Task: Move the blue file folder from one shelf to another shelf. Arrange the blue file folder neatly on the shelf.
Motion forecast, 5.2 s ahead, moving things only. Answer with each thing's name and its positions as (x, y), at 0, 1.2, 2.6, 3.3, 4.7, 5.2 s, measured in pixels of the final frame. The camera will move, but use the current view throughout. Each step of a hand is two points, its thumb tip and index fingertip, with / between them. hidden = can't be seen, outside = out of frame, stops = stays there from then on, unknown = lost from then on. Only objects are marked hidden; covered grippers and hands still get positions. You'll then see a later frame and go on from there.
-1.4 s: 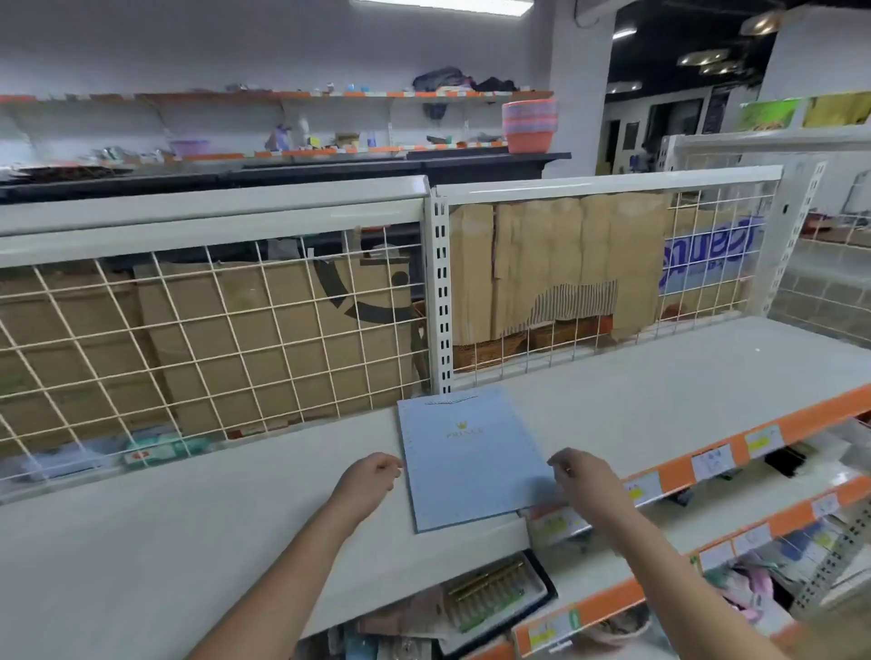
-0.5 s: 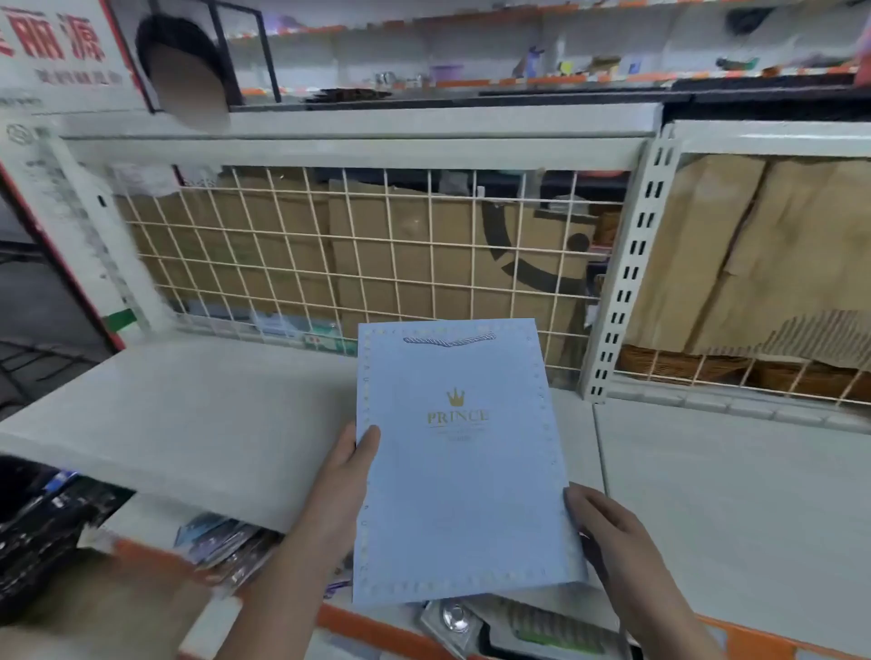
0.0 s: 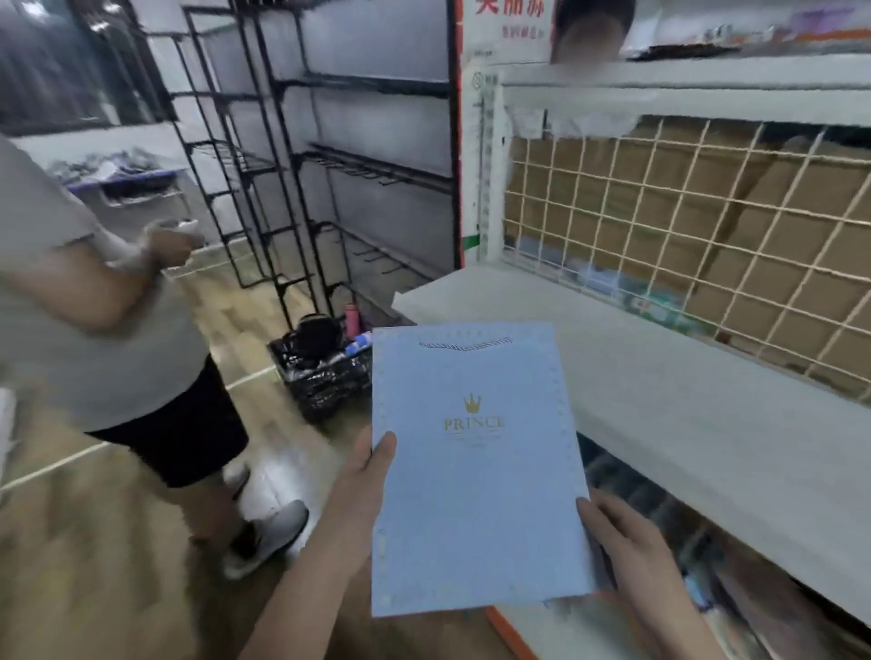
light blue PRINCE paper bag: (479, 463) outside outside outside outside hidden
left hand: (395, 430)/(405, 412) outside outside outside outside outside
right hand: (577, 500)/(557, 498) outside outside outside outside outside

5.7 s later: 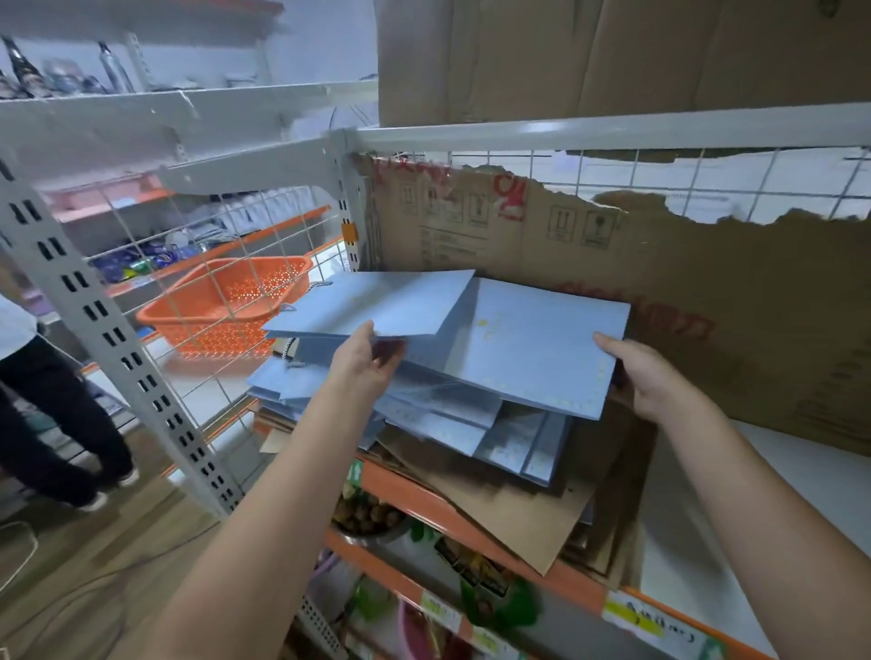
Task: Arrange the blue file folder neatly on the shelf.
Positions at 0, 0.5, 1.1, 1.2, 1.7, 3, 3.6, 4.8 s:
light blue PRINCE paper bag: (374, 303) (396, 342) (680, 490) (795, 576) outside outside outside outside
light blue PRINCE paper bag: (524, 343) (670, 404) outside outside outside outside outside hidden
left hand: (380, 320)/(389, 327) (354, 392)/(354, 377) (595, 519)/(575, 473) (712, 608)/(650, 544) outside outside outside (494, 534)/(475, 516)
right hand: (589, 334)/(583, 340) (770, 435)/(754, 419) outside outside unknown

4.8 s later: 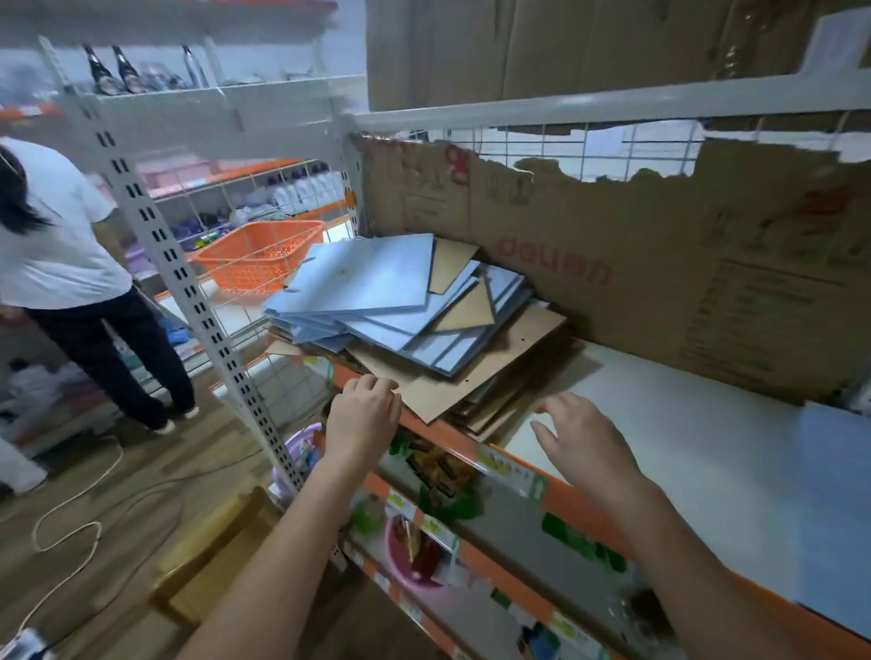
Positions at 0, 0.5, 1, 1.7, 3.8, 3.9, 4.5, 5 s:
light blue PRINCE paper bag: (361, 275) (361, 275) (345, 259) (355, 283) hidden (433, 337) (430, 310) (382, 288)
light blue PRINCE bag without handle: hidden hidden hidden hidden hidden (568, 396) (525, 367) (539, 358)
left hand: (396, 392)/(392, 387) (346, 311)/(355, 325) (333, 279)/(329, 269) (329, 294)/(323, 275) unknown
right hand: (534, 410)/(536, 402) (467, 294)/(469, 296) (470, 270)/(485, 265) (467, 266)/(477, 271) unknown

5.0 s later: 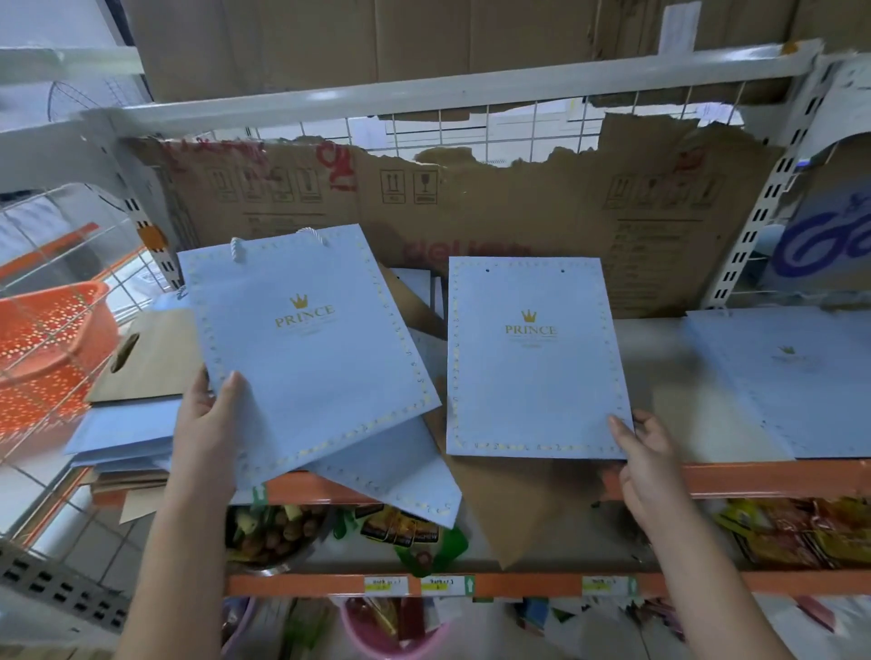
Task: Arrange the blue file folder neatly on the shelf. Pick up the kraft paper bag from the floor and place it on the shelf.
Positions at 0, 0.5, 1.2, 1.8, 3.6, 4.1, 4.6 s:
light blue PRINCE paper bag: (310, 347) (447, 359) (861, 447) (796, 384) hidden hidden hidden
light blue PRINCE bag without handle: (533, 357) (653, 341) outside outside hidden hidden hidden
kraft paper bag: (514, 497) (514, 497) (514, 497) (514, 497) (514, 497) outside outside
left hand: (238, 372)/(242, 347) (356, 380)/(364, 351) (803, 441)/(805, 424) (764, 371)/(741, 364) outside outside outside
right hand: (605, 406)/(613, 408) (746, 430)/(751, 418) outside outside outside outside outside

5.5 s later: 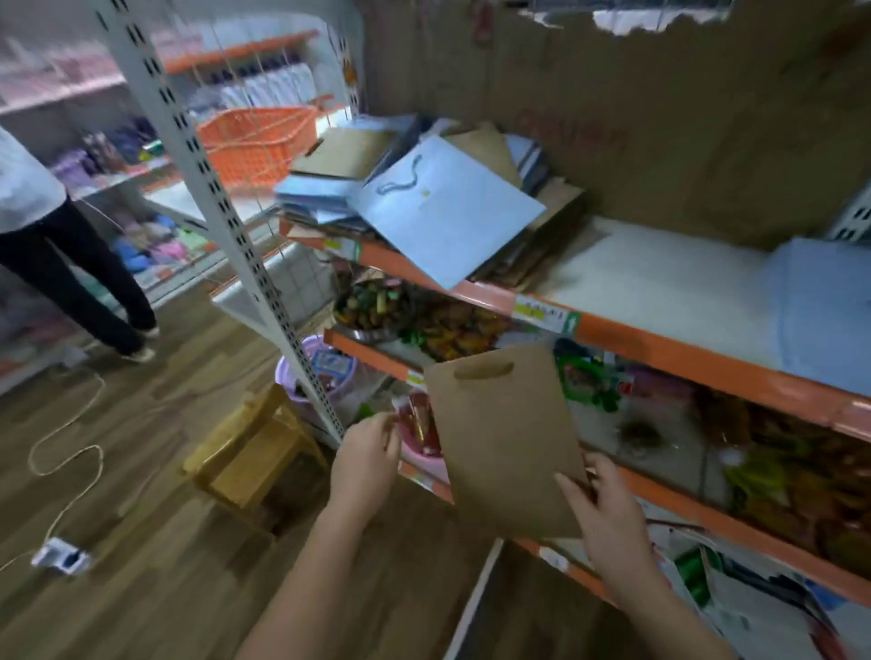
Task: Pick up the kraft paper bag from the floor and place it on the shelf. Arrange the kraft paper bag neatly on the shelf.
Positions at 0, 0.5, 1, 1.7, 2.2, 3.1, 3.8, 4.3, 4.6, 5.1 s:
light blue PRINCE bag with rope handle: (446, 208) (445, 201) (456, 190) outside outside outside outside stops
kraft paper bag: (506, 438) (581, 240) (644, 241) outside outside outside outside outside outside hidden
left hand: (395, 423)/(401, 416) (426, 244)/(418, 257) (409, 228)/(407, 225) (781, 310)/(793, 313) outside outside outside outside outside outside
right hand: (555, 467)/(555, 455) (613, 262)/(616, 257) (671, 276)/(675, 270) outside outside outside outside outside outside outside

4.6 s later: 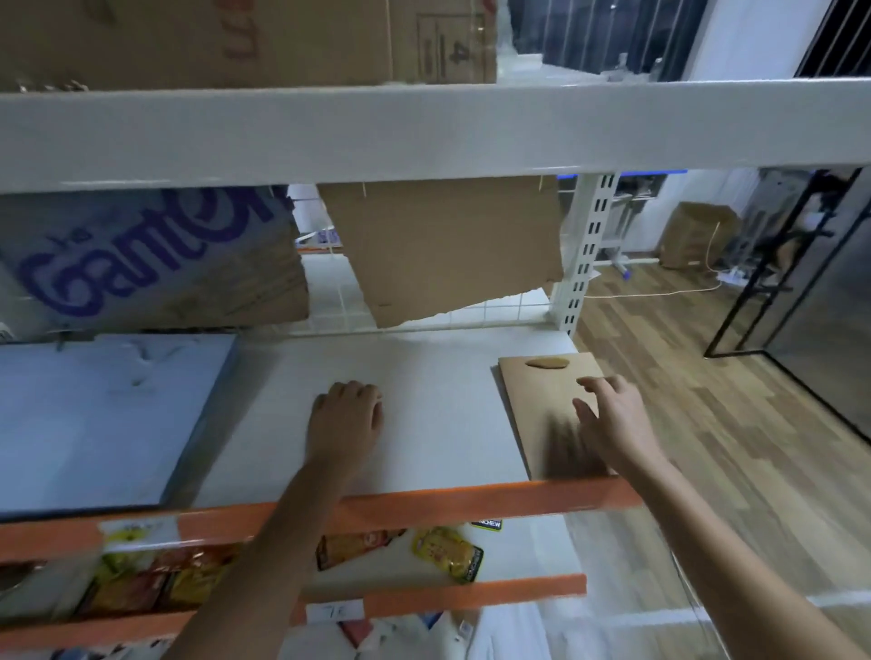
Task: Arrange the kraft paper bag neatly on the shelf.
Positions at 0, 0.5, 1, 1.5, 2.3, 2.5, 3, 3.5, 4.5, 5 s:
left hand: (372, 413)/(368, 420) outside outside outside outside outside outside outside outside outside
right hand: (579, 405)/(584, 385) (141, 455)/(152, 427) outside outside outside outside outside outside outside outside

